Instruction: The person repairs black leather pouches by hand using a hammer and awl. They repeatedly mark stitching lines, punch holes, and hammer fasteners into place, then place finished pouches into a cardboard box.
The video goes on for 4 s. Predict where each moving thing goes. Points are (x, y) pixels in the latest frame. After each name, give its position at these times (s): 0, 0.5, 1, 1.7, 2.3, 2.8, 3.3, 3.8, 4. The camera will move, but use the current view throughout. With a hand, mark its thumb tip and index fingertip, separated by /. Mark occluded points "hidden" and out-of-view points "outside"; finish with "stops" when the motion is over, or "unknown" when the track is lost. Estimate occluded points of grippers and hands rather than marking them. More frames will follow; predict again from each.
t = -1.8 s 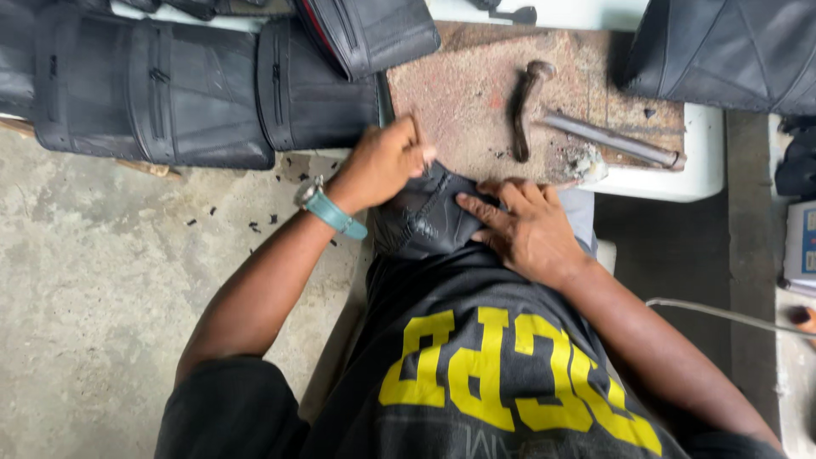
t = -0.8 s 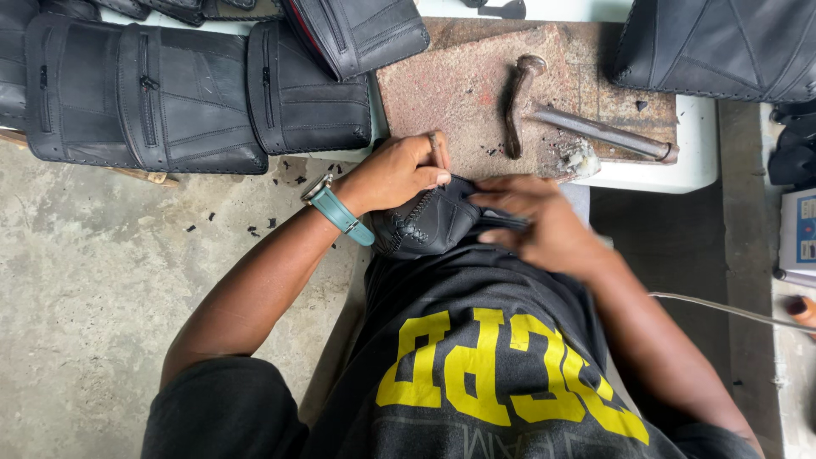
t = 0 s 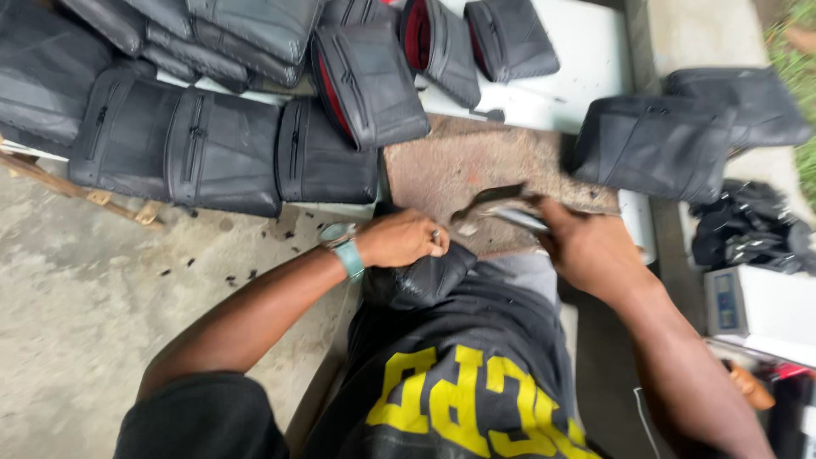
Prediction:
black leather pouch with red lining: (418, 274) (417, 278) (415, 278) (415, 279) (414, 288) (380, 317) (379, 333) (475, 185) (492, 162)
metal claw hammer: (523, 217) (519, 222) (518, 226) (533, 200) (542, 203) stops
thin metal awl: (437, 237) (440, 236) (440, 236) (441, 195) (479, 157) (479, 129) stops
left hand: (442, 252)/(440, 251) (440, 254)/(435, 252) (438, 253)/(435, 252) (441, 210)/(428, 224) (476, 169)/(464, 182) (466, 116)/(459, 121) (452, 124)/(440, 117) (412, 129)/(452, 152) (456, 177)/(450, 101)
right hand: (555, 227)/(555, 195) (544, 236)/(543, 214) (541, 231)/(544, 216) (550, 225)/(531, 190) (432, 266)/(449, 223) (400, 326)/(393, 282) (421, 348)/(395, 295) (548, 212)/(569, 146) (544, 218)/(575, 150)

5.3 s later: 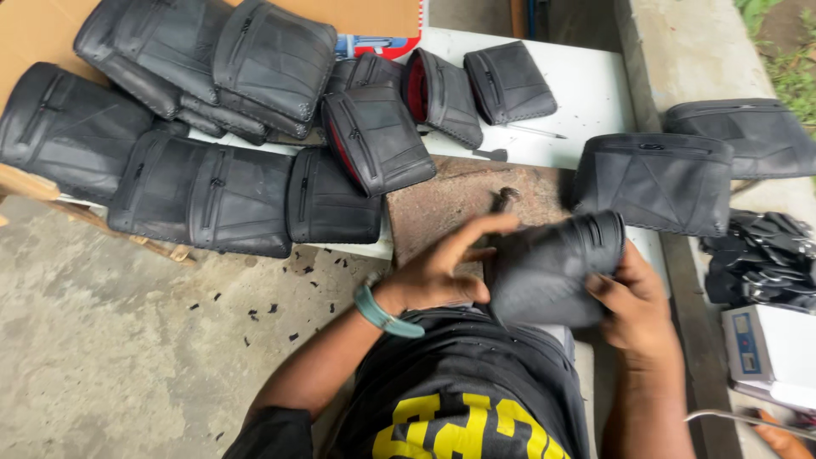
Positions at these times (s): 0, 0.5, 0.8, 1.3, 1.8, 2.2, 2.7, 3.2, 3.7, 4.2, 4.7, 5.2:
black leather pouch with red lining: (555, 270) (511, 347) (364, 64) (362, 75) stops
black leather pouch with red lining: (653, 182) (653, 182) (653, 182) (670, 152) (499, 210) (463, 260) (466, 259) (510, 205) (502, 227) (508, 218) (535, 209) (525, 201)
small black leather tab: (492, 154) (492, 154) (492, 154) (492, 154) (492, 154) (492, 154) (492, 160) (515, 205) (453, 240) (454, 214) (498, 219) (494, 210)
clear ballpoint pen: (537, 131) (537, 131) (537, 131) (537, 131) (537, 131) (537, 131) (537, 131) (537, 131) (537, 131) (570, 132) (623, 214) (601, 212)
left hand: (489, 290)/(504, 215) (456, 295)/(454, 264) (341, 52)/(316, 48) (352, 26)/(326, 23) (476, 179)/(472, 191) (411, 279)/(422, 265) (403, 273)/(420, 263) (448, 202)/(496, 203) (452, 247)/(459, 235) (448, 218)/(444, 218) (492, 216)/(490, 206) (492, 211)/(480, 196)
right hand: (588, 283)/(587, 234) (605, 303)/(589, 260) (684, 201)/(753, 170) (687, 180)/(770, 142) (507, 243)/(523, 205) (526, 153)/(531, 150) (501, 163)/(504, 156) (558, 201)/(557, 184) (545, 145)/(539, 133) (561, 146)/(553, 135) (560, 223)/(619, 198) (540, 211)/(590, 206)

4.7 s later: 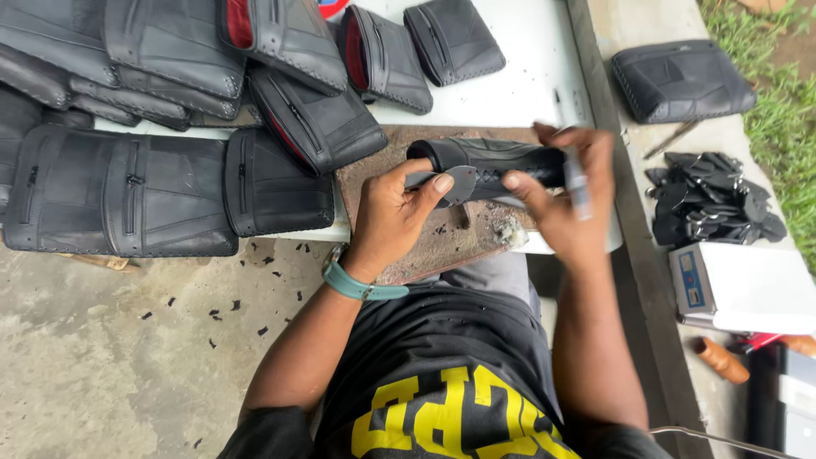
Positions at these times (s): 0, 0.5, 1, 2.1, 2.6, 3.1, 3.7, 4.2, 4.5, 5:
black leather pouch with red lining: (487, 168) (477, 161) (475, 159) (489, 153) (484, 154) (480, 153) (480, 149) (489, 154) stops
small black leather tab: (450, 182) (447, 172) (442, 167) (470, 163) (465, 162) (455, 160) (460, 167) (472, 163) stops
clear ballpoint pen: (571, 163) (552, 164) (546, 158) (563, 150) (556, 151) (542, 150) (537, 140) (568, 134) (567, 139) (632, 165)
left hand: (445, 180)/(443, 169) (445, 174)/(432, 160) (438, 165)/(429, 156) (470, 167)/(459, 168) (461, 165)/(454, 155) (457, 166)/(446, 167) (409, 128)/(462, 147) (469, 167)/(469, 166) (468, 170)/(466, 169) (473, 164)/(469, 167)
right hand: (513, 180)/(567, 147) (492, 170)/(541, 159) (477, 173)/(534, 150) (502, 166)/(546, 138) (496, 166)/(538, 140) (468, 176)/(525, 136) (468, 175)/(524, 125) (518, 157)/(554, 113) (521, 152)/(554, 112) (590, 148)/(600, 143)

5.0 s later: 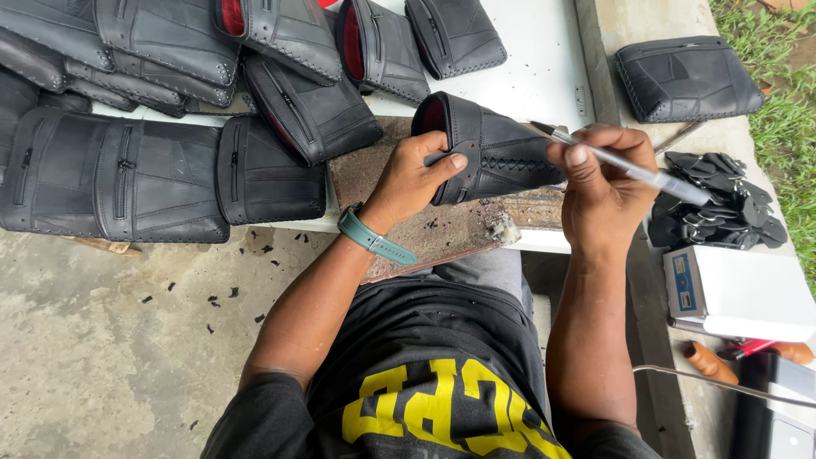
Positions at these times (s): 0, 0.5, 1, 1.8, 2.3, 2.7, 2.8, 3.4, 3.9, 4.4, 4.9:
black leather pouch with red lining: (485, 149) (481, 139) (488, 139) (492, 146) (498, 149) stops
small black leather tab: (459, 156) (460, 154) (473, 157) (485, 161) (490, 167) stops
clear ballpoint pen: (618, 163) (555, 173) (549, 179) (592, 183) (566, 204) (566, 203) (569, 196) (584, 189) (582, 191) (573, 201) (577, 195)
left hand: (464, 159)/(461, 161) (465, 156)/(458, 157) (477, 160)/(462, 163) (493, 162)/(474, 166) (497, 170)/(475, 175) (499, 172)/(478, 176) (500, 173)/(477, 178) (502, 173)/(483, 176) (501, 175)/(485, 177) (501, 173)/(480, 175) (500, 173)/(482, 171)
right hand: (580, 145)/(591, 140) (496, 156)/(513, 154) (500, 162)/(513, 159) (519, 175)/(538, 171) (513, 196)/(529, 188) (514, 197)/(530, 191) (515, 195)/(532, 189) (528, 174)/(546, 171) (525, 179)/(542, 174) (515, 198)/(531, 192) (528, 194)/(535, 188)

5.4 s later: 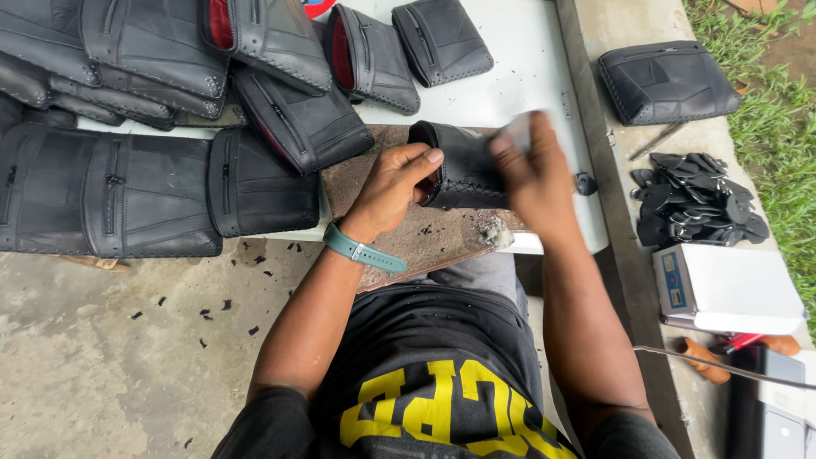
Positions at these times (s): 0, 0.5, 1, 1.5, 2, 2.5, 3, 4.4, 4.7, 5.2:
black leather pouch with red lining: (465, 166) (464, 184) (461, 179) (476, 166) (479, 159) (476, 157) (475, 157) (476, 152) (481, 155) (483, 156)
small black leather tab: (513, 134) (534, 203) (493, 234) (479, 219) (444, 170) (440, 164) (442, 164) (457, 170) (462, 172) (466, 173)
clear ballpoint pen: (587, 178) (605, 160) (565, 208) (556, 209) (566, 143) (559, 145) (566, 137) (537, 178) (536, 189) (544, 183)
left hand: (436, 153)/(439, 171) (421, 140)/(445, 159) (413, 124)/(423, 148) (436, 166)/(452, 165) (450, 171)/(459, 161) (447, 165)/(446, 167) (448, 165)/(445, 167) (465, 167)/(451, 173) (469, 168)/(454, 173) (476, 172)/(464, 174)
right hand: (493, 139)/(507, 134) (557, 189)/(564, 184) (515, 237)/(521, 229) (502, 228)/(503, 218) (501, 174)/(553, 135) (497, 168)/(535, 150) (500, 169)/(535, 149) (486, 170)/(498, 166) (489, 174)/(502, 171) (498, 178)/(509, 172)

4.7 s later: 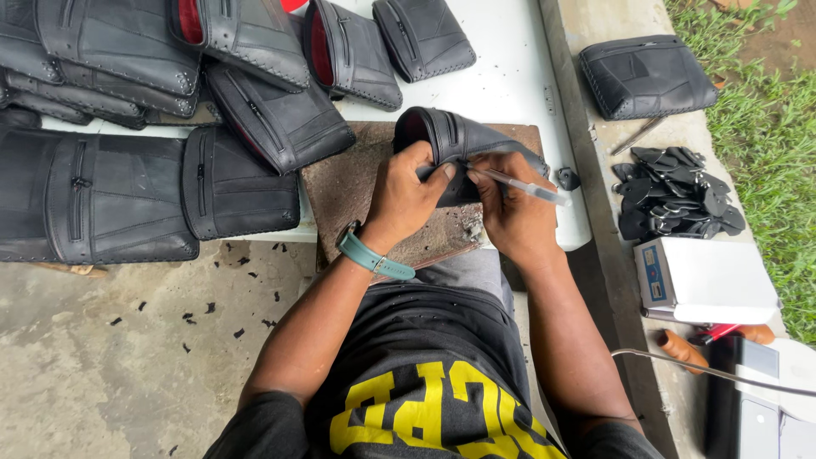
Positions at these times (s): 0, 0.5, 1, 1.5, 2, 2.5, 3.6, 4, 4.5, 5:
black leather pouch with red lining: (464, 150) (466, 152) (472, 152) (473, 155) (462, 157) (441, 189) (436, 197) (439, 188) (264, 369) (246, 349)
small black leather tab: (445, 168) (450, 169) (460, 167) (462, 168) (450, 173) (377, 214) (453, 113) stops
clear ballpoint pen: (519, 185) (527, 178) (523, 201) (510, 210) (600, 165) (527, 105) (514, 118) stops
left hand: (452, 164)/(437, 170) (459, 169)/(447, 170) (466, 167)/(449, 173) (466, 170)/(447, 175) (455, 174)/(444, 169) (380, 215)/(371, 216) (461, 84)/(467, 50) (403, 221)/(390, 198) (228, 360)/(246, 334) (260, 319)/(249, 320)
right hand: (472, 171)/(485, 167) (481, 175)/(491, 168) (481, 200)/(490, 192) (477, 199)/(488, 194) (516, 176)/(523, 172) (558, 127)/(537, 107) (535, 149)/(537, 132) (474, 172)/(490, 129) (443, 286)/(441, 217) (396, 282)/(400, 244)

